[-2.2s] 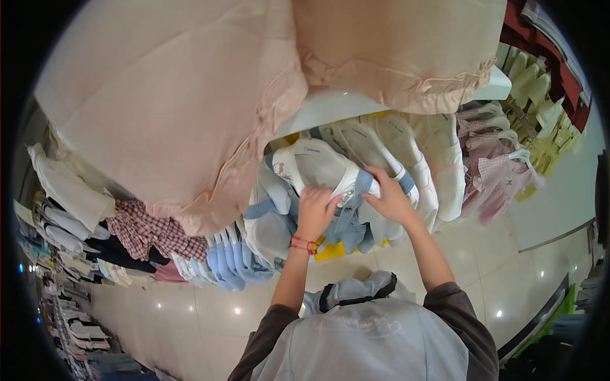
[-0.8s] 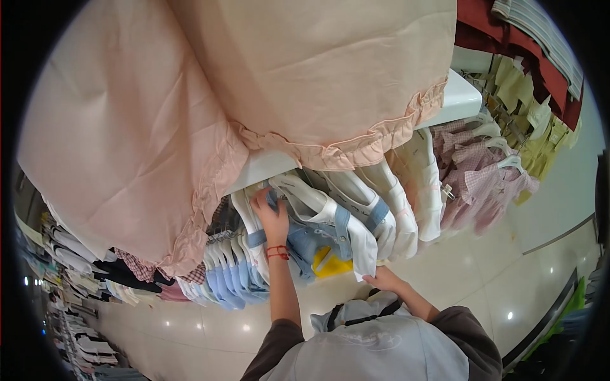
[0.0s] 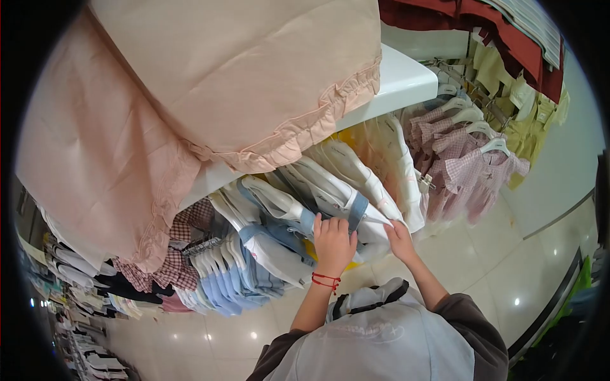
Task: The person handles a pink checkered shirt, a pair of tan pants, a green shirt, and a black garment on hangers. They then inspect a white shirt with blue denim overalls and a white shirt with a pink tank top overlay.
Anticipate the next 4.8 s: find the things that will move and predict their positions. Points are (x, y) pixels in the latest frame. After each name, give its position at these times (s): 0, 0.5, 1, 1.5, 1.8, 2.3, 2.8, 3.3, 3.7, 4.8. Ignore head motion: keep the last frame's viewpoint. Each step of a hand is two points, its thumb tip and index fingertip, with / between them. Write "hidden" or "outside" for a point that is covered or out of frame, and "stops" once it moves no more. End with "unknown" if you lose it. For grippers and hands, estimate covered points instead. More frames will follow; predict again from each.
white shirt with blue denim overalls: (345, 203) (358, 210) (351, 214) (337, 209) (339, 199) (314, 212) stops
white shirt with pink tank overlay and skirt: (374, 187) (374, 187) (374, 187) (374, 187) (370, 192) (353, 199) (345, 201) (340, 205) (343, 206) (346, 214)
left hand: (354, 237)/(347, 220) (383, 239)/(378, 235) (370, 235)/(371, 241) (338, 217)/(333, 211) (380, 238)/(373, 217) (357, 238)/(343, 220) (341, 245)/(334, 228) (350, 259)/(345, 251) (344, 258)/(340, 254) (357, 269)/(352, 260)
right hand: (385, 228)/(382, 222) (401, 232)/(396, 231) (388, 251)/(385, 244) (375, 261)/(377, 256) (396, 238)/(404, 220) (377, 269)/(377, 264) (363, 238)/(366, 225) (350, 274)/(349, 264) (361, 232)/(363, 221) (371, 239)/(363, 221)

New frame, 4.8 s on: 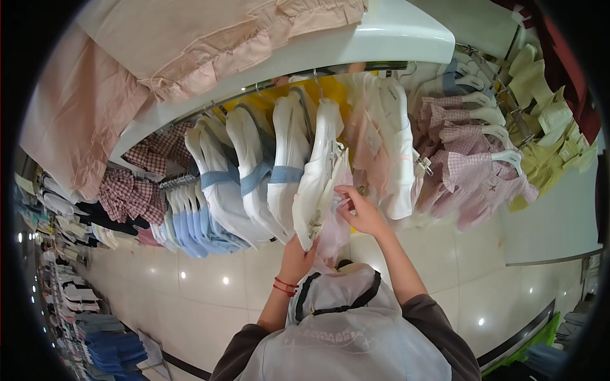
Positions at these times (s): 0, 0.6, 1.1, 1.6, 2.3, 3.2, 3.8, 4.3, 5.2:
white shirt with pink tank overlay and skirt: (322, 177) (328, 173) (329, 172) (335, 176) (350, 197) (351, 199) (346, 201) (343, 195) (336, 198)
left hand: (317, 240)/(314, 229) (319, 235)/(317, 226) (322, 239)/(319, 232) (344, 255)/(349, 248) (319, 171)/(331, 170) (306, 245)/(303, 236) (305, 277)/(310, 274) (283, 247)/(296, 247) (296, 266)/(309, 264)
right hand: (341, 212)/(337, 190) (343, 205)/(350, 196) (345, 203)/(353, 188) (336, 237)/(347, 220) (363, 258)/(366, 242) (379, 257)/(381, 250) (367, 266)/(371, 263) (345, 272)/(351, 264) (340, 255)/(333, 256)

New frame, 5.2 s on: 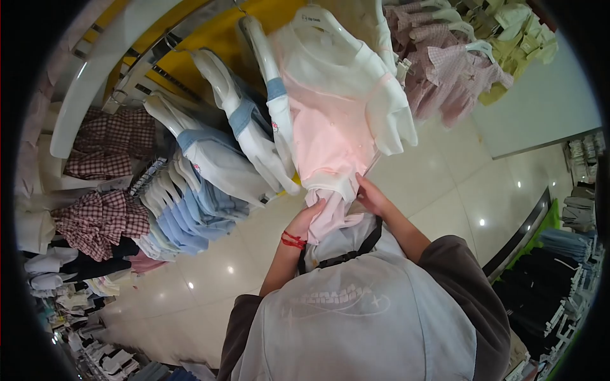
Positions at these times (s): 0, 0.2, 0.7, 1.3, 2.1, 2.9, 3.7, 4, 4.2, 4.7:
white shirt with pink tank overlay and skirt: (334, 112) (333, 109) (336, 105) (341, 105) (336, 88) (365, 72) (353, 69) (336, 75) (339, 72) (353, 67)
white shirt with pink tank overlay and skirt: (374, 29) (374, 29) (374, 29) (374, 29) (374, 29) (411, 35) (406, 35) (386, 38) (389, 34) (418, 44)
left hand: (321, 199)/(332, 193) (321, 190)/(331, 184) (338, 197)/(321, 163) (298, 170)/(301, 162) (320, 177)/(317, 177) (404, 107)/(394, 88) (406, 112)/(398, 94) (392, 124)/(387, 108) (388, 129)/(380, 114) (395, 109)/(382, 96)
right hand: (357, 174)/(349, 179) (347, 181)/(338, 177) (358, 177)/(355, 169) (406, 157)/(403, 152) (413, 115)/(407, 101) (433, 78)/(431, 75) (418, 98)/(405, 74) (395, 89)/(391, 67) (404, 80)/(399, 71) (436, 54)/(425, 50)

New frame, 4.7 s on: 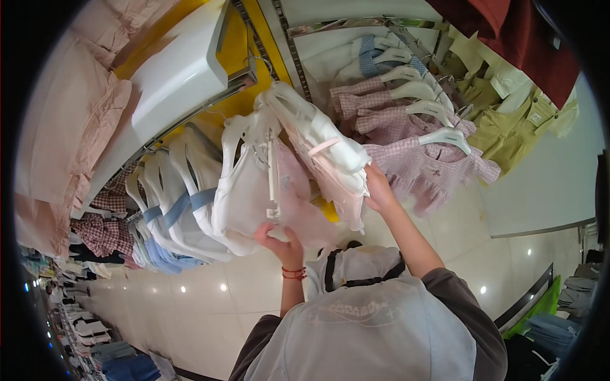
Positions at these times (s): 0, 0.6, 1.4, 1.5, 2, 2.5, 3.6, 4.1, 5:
white shirt with pink tank overlay and skirt: (253, 186) (253, 180) (265, 172) (259, 172) (255, 179) stops
left hand: (285, 228)/(266, 220) (306, 209)/(292, 190) (301, 165)/(278, 156) (297, 169)/(269, 159) (306, 184)/(306, 176) (305, 221)/(307, 212) (306, 223)/(302, 211) (291, 217)/(291, 216) (315, 204)/(314, 203)
right hand: (361, 160)/(352, 153) (365, 158)/(347, 160) (375, 152)/(354, 156) (377, 151)/(355, 155) (384, 152)/(358, 152) (360, 198)/(355, 195) (328, 225)/(327, 205) (347, 197)/(341, 194) (351, 194)/(344, 192)

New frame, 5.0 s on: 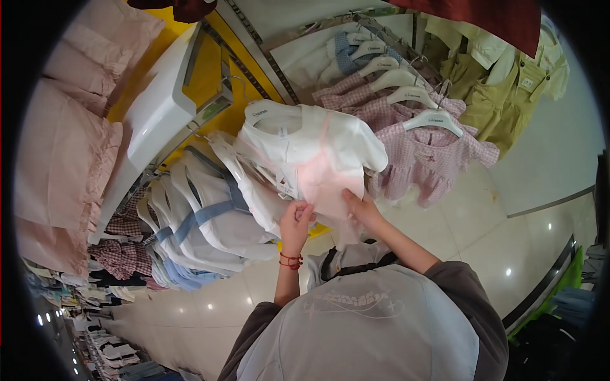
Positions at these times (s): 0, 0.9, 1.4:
left hand: (310, 207)/(309, 206) (327, 208)/(325, 207) (323, 186)/(319, 179)

